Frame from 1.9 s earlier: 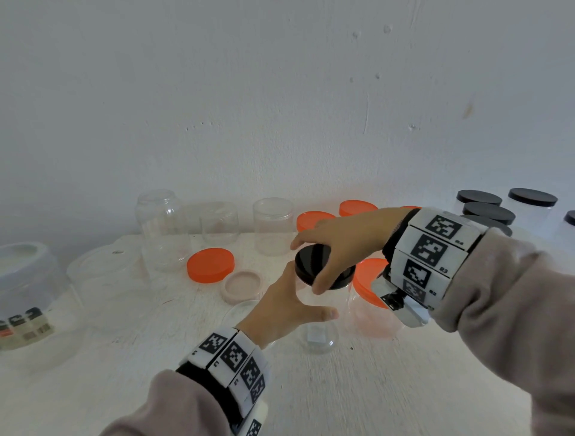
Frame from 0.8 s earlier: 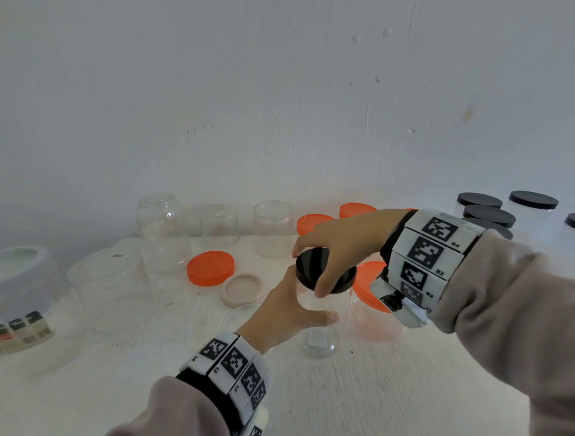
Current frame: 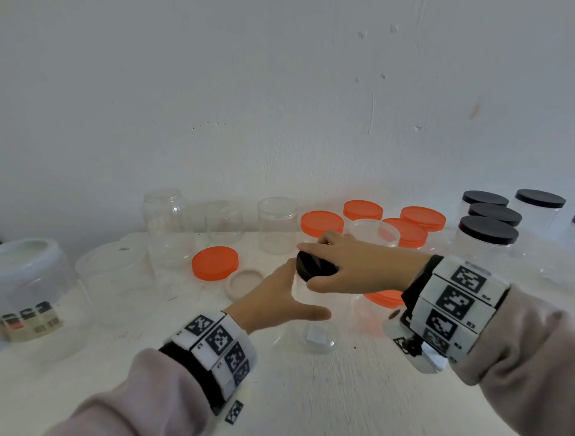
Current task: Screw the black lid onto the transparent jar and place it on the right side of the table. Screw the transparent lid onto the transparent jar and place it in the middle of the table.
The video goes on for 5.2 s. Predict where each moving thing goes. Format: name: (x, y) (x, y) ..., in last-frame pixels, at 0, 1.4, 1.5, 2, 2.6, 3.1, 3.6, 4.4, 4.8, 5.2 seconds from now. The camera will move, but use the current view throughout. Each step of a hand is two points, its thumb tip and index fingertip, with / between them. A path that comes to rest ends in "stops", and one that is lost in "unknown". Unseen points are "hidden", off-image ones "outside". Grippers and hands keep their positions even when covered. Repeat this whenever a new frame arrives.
black lid: (322, 267) outside outside (571, 238) (554, 238) (562, 243) stops
tall transparent jar: (320, 316) (564, 221) outside (555, 278) (538, 281) (546, 282) stops
transparent lid: (257, 317) (257, 317) (257, 317) (257, 317) (257, 317) (257, 317) (251, 322) (332, 270) (343, 245) (327, 256)
wide transparent jar: (118, 282) (118, 282) (172, 267) (301, 239) (283, 231) (257, 237) (229, 235) (271, 270) (303, 281) (305, 295)
left hand: (332, 309)/(315, 255) (171, 252)/(130, 235) (180, 243)/(136, 224) (222, 224)/(189, 213) (232, 228)/(224, 253) (240, 231)/(241, 247) (223, 233)/(215, 241) (274, 294)/(246, 260) (298, 319)/(269, 269) (305, 331)/(282, 275)
right hand: (307, 282)/(293, 245) outside outside (534, 251)/outside (529, 251)/(557, 247) (346, 250)/(348, 218) (244, 358)/(249, 301) (327, 304)/(316, 244) (328, 271)/(328, 220) (319, 290)/(302, 230)

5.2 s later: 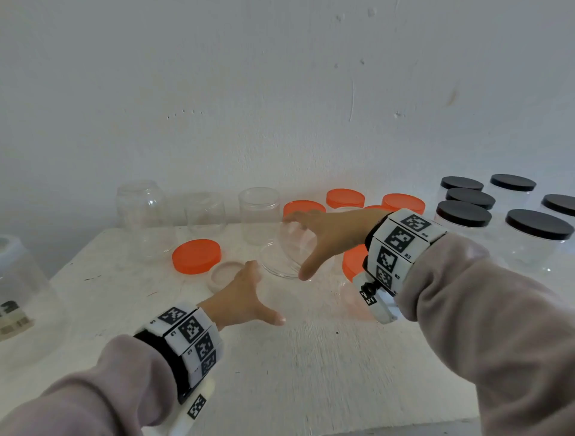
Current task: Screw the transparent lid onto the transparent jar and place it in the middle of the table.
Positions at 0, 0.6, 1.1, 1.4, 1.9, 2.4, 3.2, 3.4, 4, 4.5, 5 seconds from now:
transparent lid: (298, 241) (285, 261) (286, 262) (286, 263) (287, 263) (287, 263) (286, 263) (286, 263) (287, 260) stops
wide transparent jar: (279, 281) (283, 296) (285, 298) (285, 299) (285, 299) (285, 299) (284, 299) (284, 298) (287, 297) (286, 294) (286, 290)
left hand: (287, 319)/(264, 264) (293, 304)/(269, 250) (291, 304)/(267, 253) (293, 304)/(267, 252) (293, 304)/(267, 252) (294, 305)/(266, 253) (294, 305)/(268, 251) (295, 304)/(267, 251) (292, 307)/(267, 248) (252, 282)/(240, 250) (247, 286)/(237, 255)
right hand: (299, 277)/(282, 219) (293, 287)/(259, 237) (272, 288)/(264, 236) (273, 285)/(262, 241) (266, 281)/(262, 240) (261, 278)/(261, 239) (264, 285)/(256, 241) (263, 284)/(256, 241) (258, 280)/(258, 241) stops

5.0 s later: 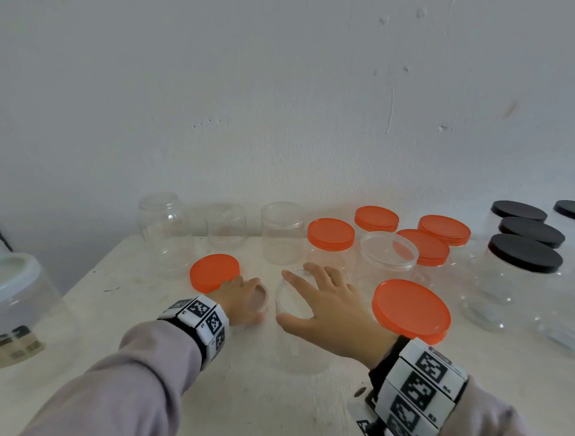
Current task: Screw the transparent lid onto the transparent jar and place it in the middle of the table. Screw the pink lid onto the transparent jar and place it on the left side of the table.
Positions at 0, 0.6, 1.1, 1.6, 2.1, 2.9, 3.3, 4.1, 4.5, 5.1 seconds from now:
transparent lid: (310, 295) (306, 281) (304, 253) (304, 253) (304, 253) (304, 253) (304, 253) (304, 253) (304, 253) hidden
wide transparent jar: (307, 336) (288, 317) hidden hidden hidden (265, 290) stops
pink lid: (252, 298) (238, 289) (177, 245) (127, 248) (120, 244) (148, 211) (158, 211) (195, 238) (214, 251) (212, 255)
tall ribbed transparent jar: (166, 234) (166, 234) (166, 234) (169, 219) (178, 228) (216, 271) (225, 262) (237, 290) (235, 293) (223, 301)
left hand: (265, 314)/(256, 277) (251, 305)/(243, 263) (192, 248)/(177, 222) (124, 238)/(125, 222) (119, 232)/(115, 218) (148, 201)/(126, 195) (160, 196)/(141, 193) (210, 247)/(200, 199) (239, 262)/(223, 205) (217, 300)/(207, 230)
right hand: (277, 313)/(281, 266) (285, 315)/(283, 255) (237, 249)/(238, 214) (160, 230)/(170, 206) (168, 254)/(171, 204) (211, 274)/(224, 287) (203, 304)/(216, 285) (212, 323)/(240, 263) (211, 315)/(237, 254) (212, 278)/(234, 216)

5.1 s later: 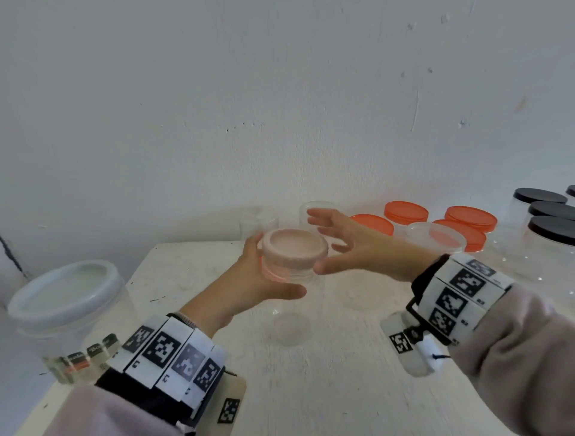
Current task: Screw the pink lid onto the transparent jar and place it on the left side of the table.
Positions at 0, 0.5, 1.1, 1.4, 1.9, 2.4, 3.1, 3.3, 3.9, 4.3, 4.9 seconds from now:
left hand: (310, 292)/(274, 228) (310, 297)/(293, 239) (309, 297)/(283, 240) (308, 297)/(284, 242) (312, 298)/(294, 241) (314, 297)/(288, 241) (310, 297)/(290, 243) (311, 297)/(287, 240) (313, 298)/(283, 242) (316, 296)/(283, 245) (314, 291)/(288, 255)
right hand: (307, 269)/(304, 212) (281, 271)/(261, 230) (265, 275)/(267, 236) (279, 282)/(266, 239) (276, 277)/(259, 234) (276, 274)/(257, 233) (263, 264)/(275, 238) (280, 277)/(261, 237) (274, 275)/(267, 235) (271, 270)/(271, 234) (269, 267)/(262, 229)

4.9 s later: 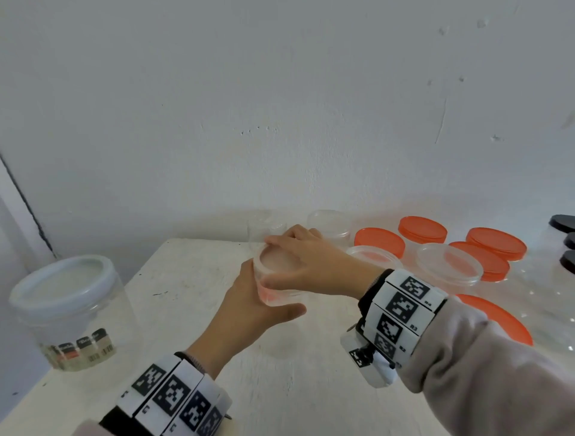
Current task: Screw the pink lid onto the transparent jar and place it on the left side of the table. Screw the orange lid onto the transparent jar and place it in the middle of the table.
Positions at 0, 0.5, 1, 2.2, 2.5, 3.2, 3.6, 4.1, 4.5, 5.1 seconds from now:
pink lid: (283, 263) (247, 247) (200, 215) (194, 213) stops
tall ribbed transparent jar: (282, 311) (252, 287) (208, 252) (201, 253) stops
orange lid: (272, 289) (272, 289) (272, 289) (266, 281) (267, 284) (235, 255) (244, 249) (265, 265) (280, 270) (305, 291)
short transparent jar: (267, 227) (267, 228) (268, 229) (274, 201) (286, 198) (291, 221) (283, 275) (282, 299) (293, 314) (300, 326)
left hand: (304, 308)/(280, 269) (269, 282)/(234, 243) (226, 238)/(180, 219) (281, 281)/(260, 255) (283, 300)/(262, 266) (246, 226)/(226, 255) (261, 239)/(224, 231) (284, 264)/(246, 239) (303, 278)/(259, 243) (329, 316)/(289, 256)
right hand: (259, 279)/(259, 238) (248, 222)/(256, 214) (258, 212)/(274, 208) (261, 190)/(287, 191) (271, 188)/(299, 183) (276, 226)/(309, 192) (274, 292)/(299, 250) (287, 331)/(302, 281) (303, 353)/(311, 290) (301, 347)/(309, 285)

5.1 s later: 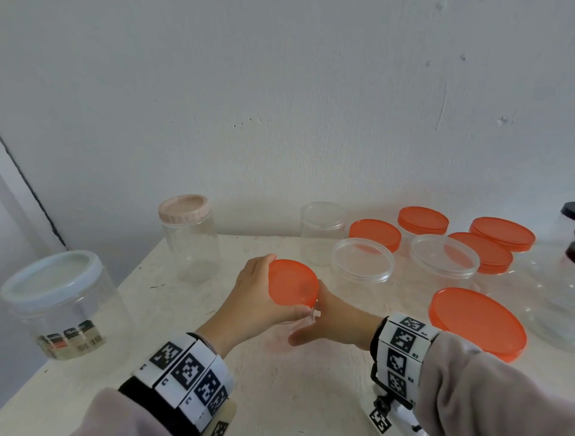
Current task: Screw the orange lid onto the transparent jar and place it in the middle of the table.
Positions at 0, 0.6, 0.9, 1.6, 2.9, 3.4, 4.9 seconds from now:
orange lid: (289, 284) (283, 290) (281, 292) (283, 296) stops
left hand: (312, 310)/(276, 249) (293, 326)/(252, 256) (285, 335)/(267, 279) (287, 334)/(266, 279) (285, 336)/(274, 272) (287, 341)/(270, 282) (288, 340)/(270, 276)
right hand: (285, 340)/(298, 278) (291, 331)/(299, 259) (266, 315)/(267, 256) (281, 319)/(251, 272) (287, 321)/(245, 283) (273, 329)/(253, 273) (285, 325)/(250, 280)

